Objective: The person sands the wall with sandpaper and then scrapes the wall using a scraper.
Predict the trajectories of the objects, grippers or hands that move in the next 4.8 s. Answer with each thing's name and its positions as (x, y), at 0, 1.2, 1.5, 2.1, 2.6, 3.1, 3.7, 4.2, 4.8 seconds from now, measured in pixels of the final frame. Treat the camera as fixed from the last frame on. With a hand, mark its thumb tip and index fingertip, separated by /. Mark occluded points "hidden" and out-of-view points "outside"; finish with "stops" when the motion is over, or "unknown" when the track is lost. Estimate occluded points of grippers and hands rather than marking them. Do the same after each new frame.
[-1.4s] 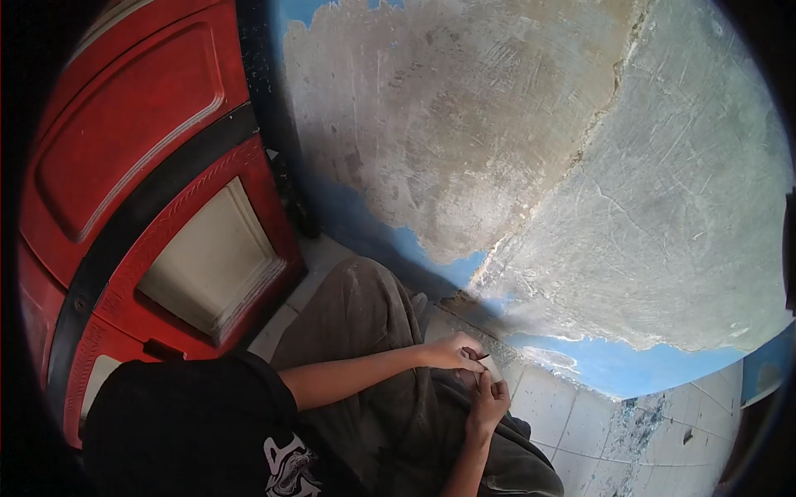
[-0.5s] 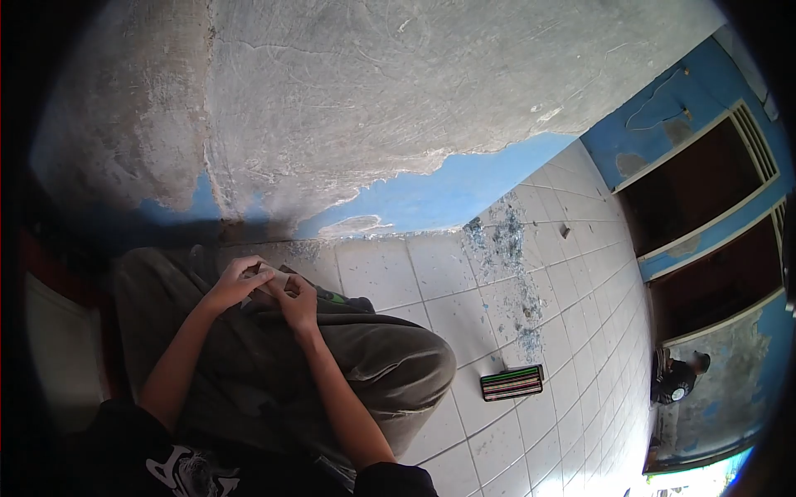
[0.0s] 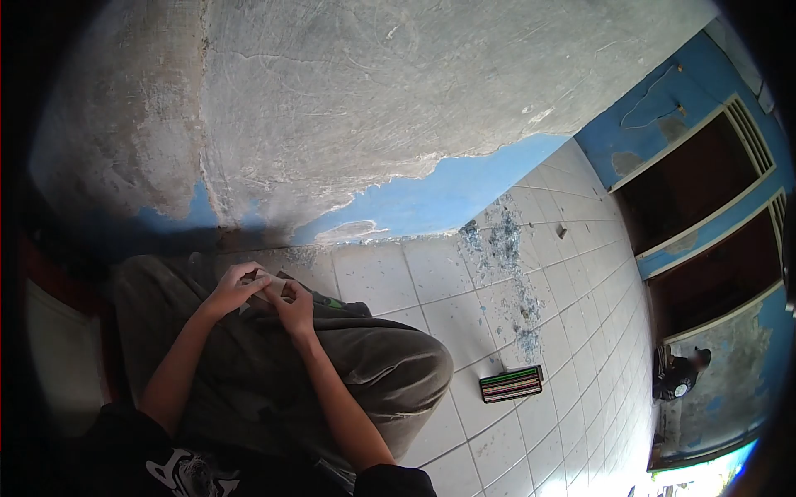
right hand: (269, 289)/(275, 282) (276, 280)/(277, 277) stops

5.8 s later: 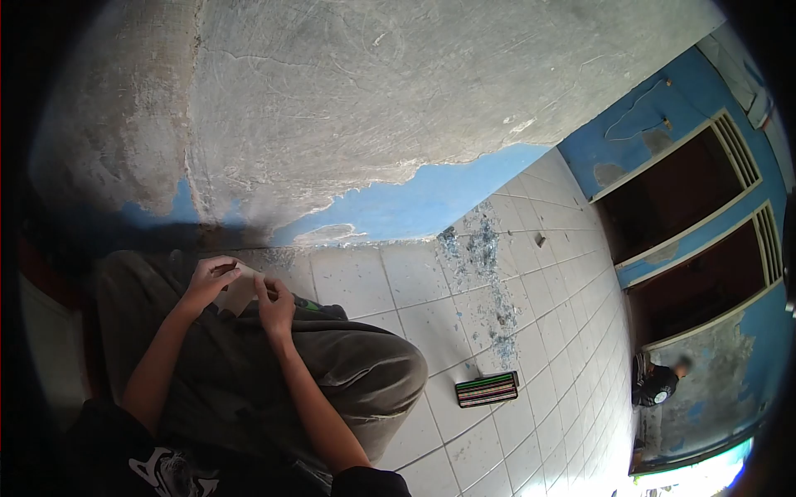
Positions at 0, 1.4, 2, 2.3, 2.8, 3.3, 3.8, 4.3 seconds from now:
piece of sandpaper: (239, 293) (241, 293) (246, 291) (245, 293) (245, 296) (241, 294) (245, 282) (242, 261)
left hand: (237, 272)/(238, 266) (240, 279)/(244, 269) (248, 344)/(253, 330) (289, 340)/(290, 331) (250, 319)/(251, 316) (205, 322)/(201, 334) (221, 232)/(216, 258) (235, 256)/(237, 281)

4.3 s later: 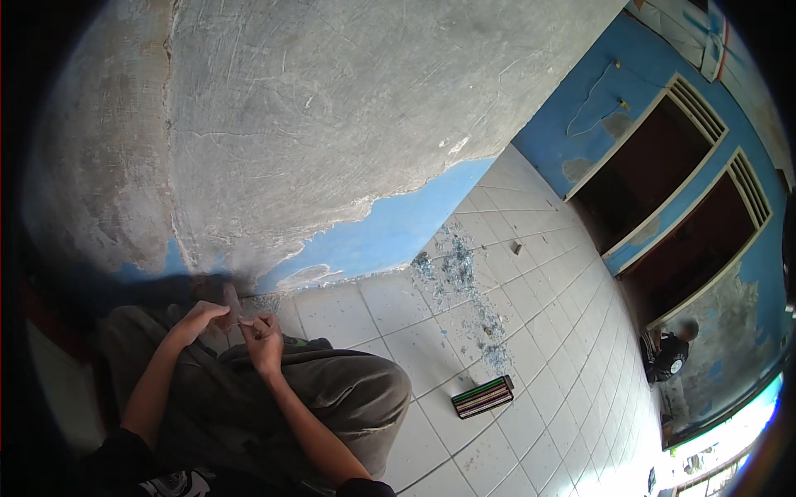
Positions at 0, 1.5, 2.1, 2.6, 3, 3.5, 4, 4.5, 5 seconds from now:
left hand: (224, 302)/(229, 324) (231, 321)/(230, 317) (226, 314)/(223, 312) (232, 324)/(228, 311) (233, 324)/(229, 310) (235, 327)/(231, 303) (231, 310)/(226, 305) (220, 300)/(219, 297) (221, 300)/(219, 301)

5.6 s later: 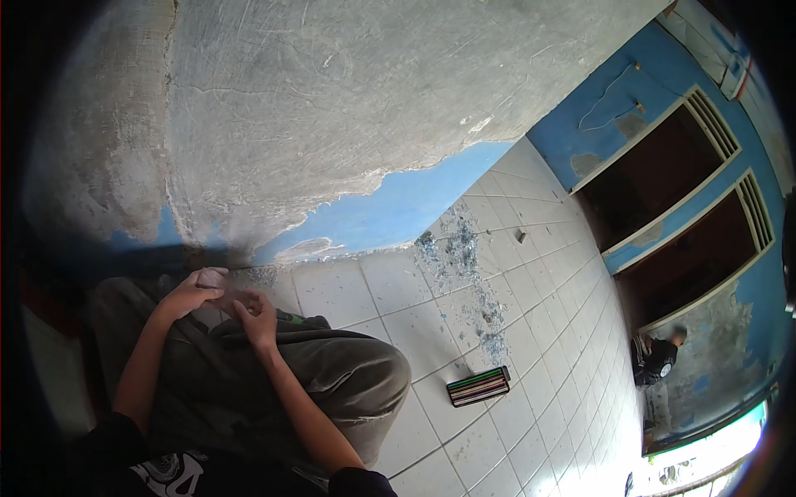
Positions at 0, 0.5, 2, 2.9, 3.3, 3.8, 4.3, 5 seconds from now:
piece of sandpaper: (216, 286) (218, 280) (304, 144) (330, 171) (371, 173) (358, 161) (334, 161) (358, 160)
left hand: (220, 292)/(225, 273) (224, 288)/(234, 276) (314, 178)/(333, 164) (317, 220)/(348, 185) (356, 215)/(385, 182) (345, 210)/(374, 170) (314, 200)/(347, 172) (335, 190)/(370, 173)
right hand: (236, 300)/(244, 289) (239, 301)/(244, 290) (218, 309)/(215, 302) (220, 312)/(218, 303) (221, 313)/(220, 306) stops

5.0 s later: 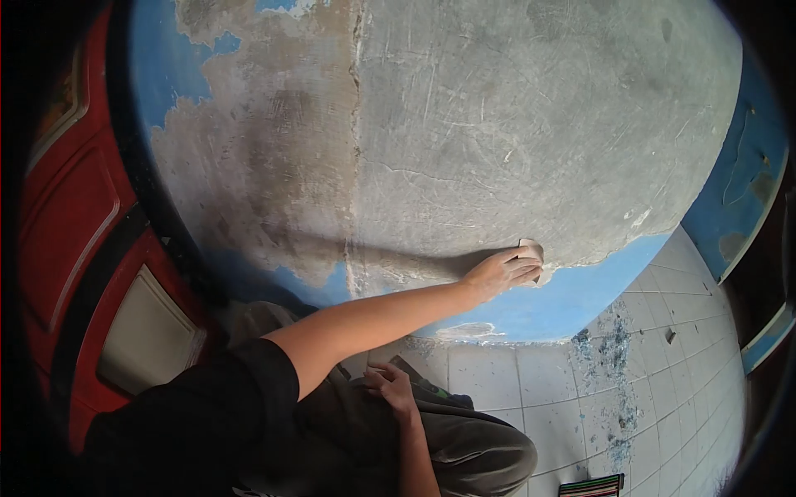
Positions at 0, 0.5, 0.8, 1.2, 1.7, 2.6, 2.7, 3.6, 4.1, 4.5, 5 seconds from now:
piece of sandpaper: (531, 252) (553, 258) (543, 255) (544, 255) (523, 267) (397, 348) (398, 350) (404, 358) (399, 361) (395, 363) (404, 360)
left hand: (507, 279)/(542, 266) (523, 290)/(560, 274) (514, 281)/(552, 271) (509, 281)/(549, 270) (516, 289)/(524, 284) (396, 342)/(400, 337) (395, 346)/(399, 343) (409, 352)/(413, 348) (402, 347)/(406, 345) stops
right hand: (369, 371)/(369, 364) (367, 371)/(368, 364) (367, 371)/(367, 365) (364, 373)/(366, 365) (367, 371)/(367, 365) (385, 358)/(406, 346) (392, 359)/(412, 353) (536, 371)/(537, 353) (412, 372)/(408, 363) (408, 368)/(403, 364) (410, 366)/(410, 364)

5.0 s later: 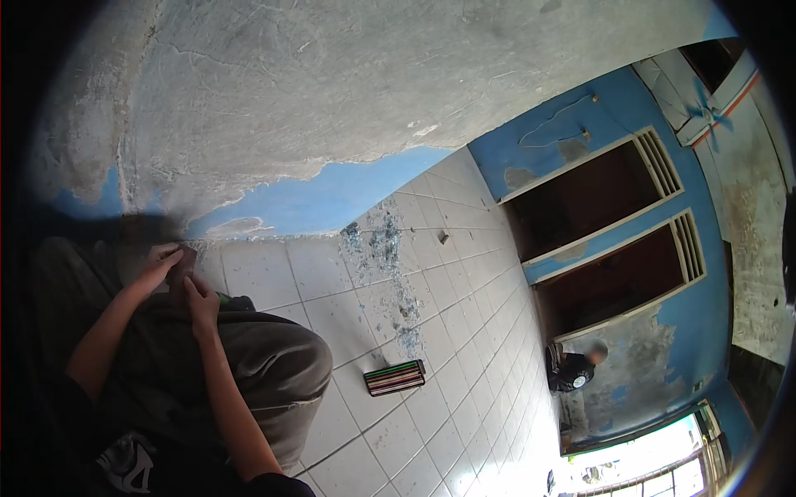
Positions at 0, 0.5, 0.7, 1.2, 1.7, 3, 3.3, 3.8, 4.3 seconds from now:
piece of sandpaper: (182, 270) (178, 267) (175, 268) (177, 272) (182, 266) (181, 248) (244, 210) (209, 180) (193, 182)
left hand: (180, 260)/(182, 256) (179, 255)/(180, 252) (182, 256)/(182, 253) (179, 253)/(180, 251) (186, 272)/(182, 259) (184, 254)/(183, 244) (246, 230)/(256, 196) (215, 202)/(250, 143) (201, 201)/(235, 148)
right hand: (189, 275)/(188, 273) (185, 276)/(181, 279) (182, 278)/(177, 280) (182, 277)/(184, 272) (185, 280)/(182, 276) (188, 263)/(186, 257) (247, 259)/(272, 230) (219, 275)/(255, 221) (229, 261)/(280, 198)

